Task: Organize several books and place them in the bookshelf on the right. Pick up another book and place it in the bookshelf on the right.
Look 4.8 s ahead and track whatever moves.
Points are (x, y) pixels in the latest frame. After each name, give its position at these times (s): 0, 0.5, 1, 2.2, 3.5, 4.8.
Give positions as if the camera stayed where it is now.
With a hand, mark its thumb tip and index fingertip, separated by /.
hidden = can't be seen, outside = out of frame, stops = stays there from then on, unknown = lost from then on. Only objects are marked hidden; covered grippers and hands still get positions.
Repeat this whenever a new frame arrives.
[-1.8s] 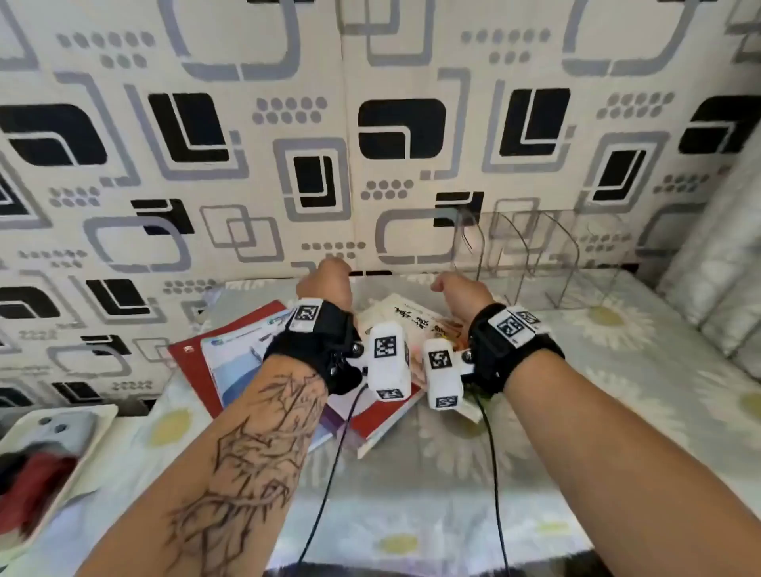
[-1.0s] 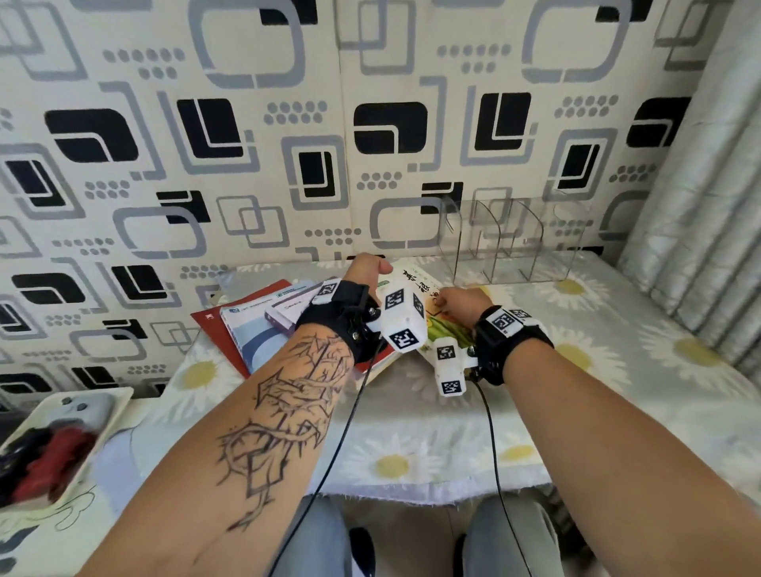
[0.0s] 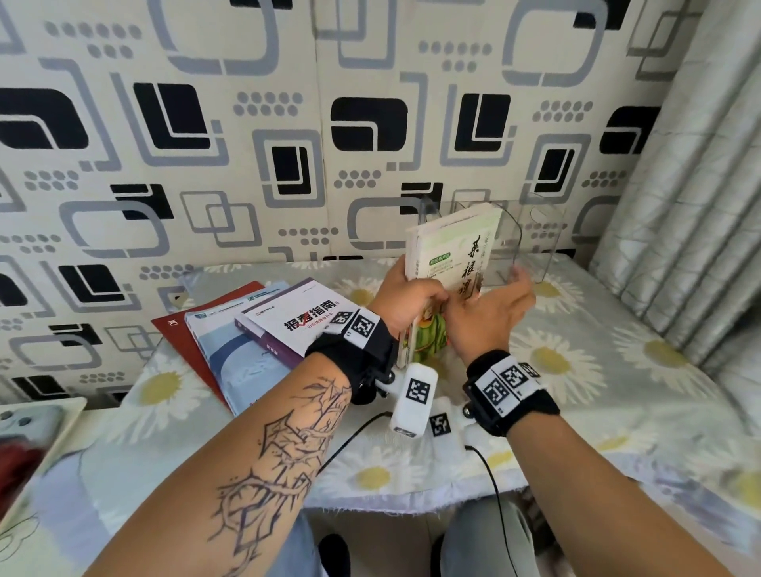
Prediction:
stack of cream illustrated books: (449, 271) (459, 276) (524, 267) (513, 219) stops
purple and white book: (309, 321) (309, 321) (309, 321) (309, 321) (320, 326) (430, 268)
left hand: (445, 298)/(444, 262) (445, 270)/(440, 277) (362, 276)/(364, 280) (363, 277)/(365, 280) (281, 311)/(278, 319) (421, 279)/(412, 247)
right hand: (449, 294)/(502, 268) (434, 304)/(456, 273) (513, 287)/(520, 294) (503, 244)/(534, 235) (337, 316)/(351, 316) (411, 286)/(427, 279)

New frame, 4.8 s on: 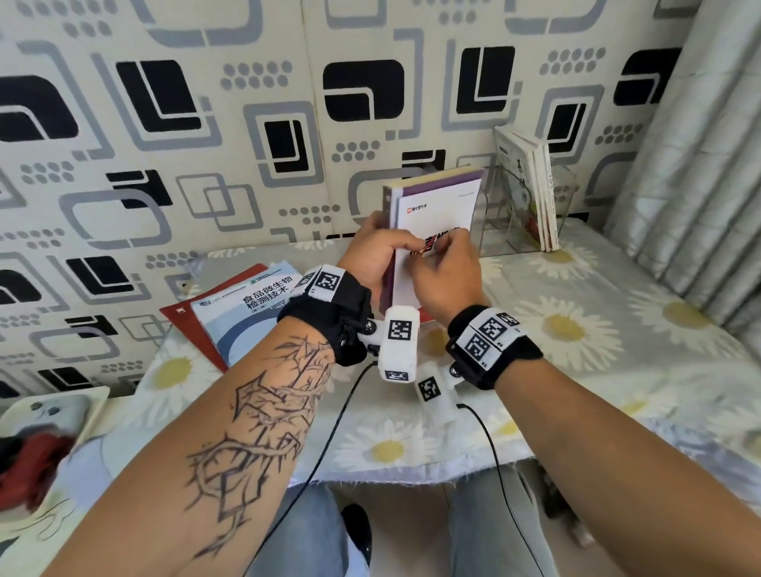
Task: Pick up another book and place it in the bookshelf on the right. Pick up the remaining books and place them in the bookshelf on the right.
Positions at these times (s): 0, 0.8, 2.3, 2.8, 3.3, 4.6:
purple and white book: (433, 238) (448, 230) (487, 182) (484, 181) (487, 187) (487, 187)
blue textbook and red book: (244, 315) (244, 315) (244, 315) (244, 315) (255, 318) (343, 240)
left hand: (424, 250)/(414, 218) (404, 257)/(424, 256) (400, 287)/(405, 278) (382, 262)/(383, 250) (234, 303)/(204, 311) (333, 261)/(308, 231)
right hand: (415, 258)/(432, 250) (445, 244)/(464, 229) (485, 204)/(506, 187) (468, 220)/(518, 196) (327, 298)/(339, 301) (387, 262)/(402, 248)

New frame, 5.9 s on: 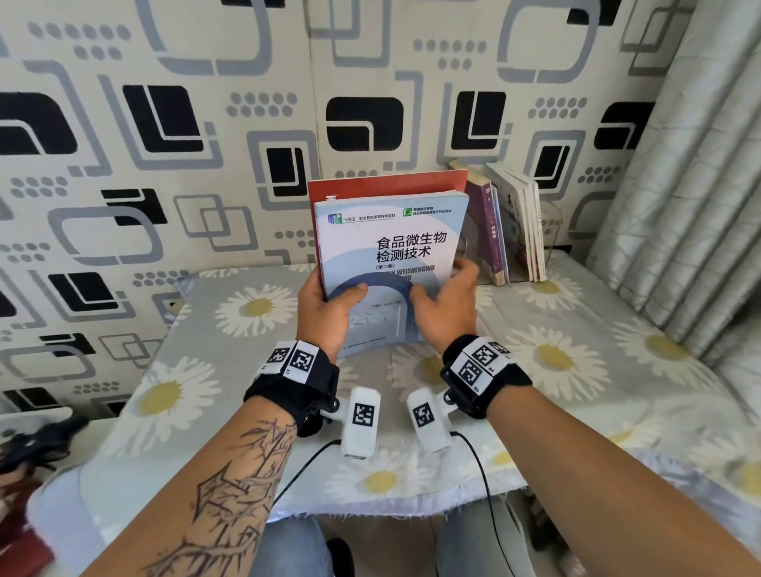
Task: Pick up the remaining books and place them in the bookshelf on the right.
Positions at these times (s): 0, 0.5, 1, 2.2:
blue textbook and red book: (386, 264) (390, 263) (419, 266) (426, 212)
left hand: (366, 289)/(358, 264) (373, 289)/(369, 272) (368, 283)/(385, 288) (314, 314)/(317, 305)
right hand: (412, 286)/(446, 265) (363, 298)/(390, 273) (415, 284)/(417, 281) (435, 234)/(441, 226)

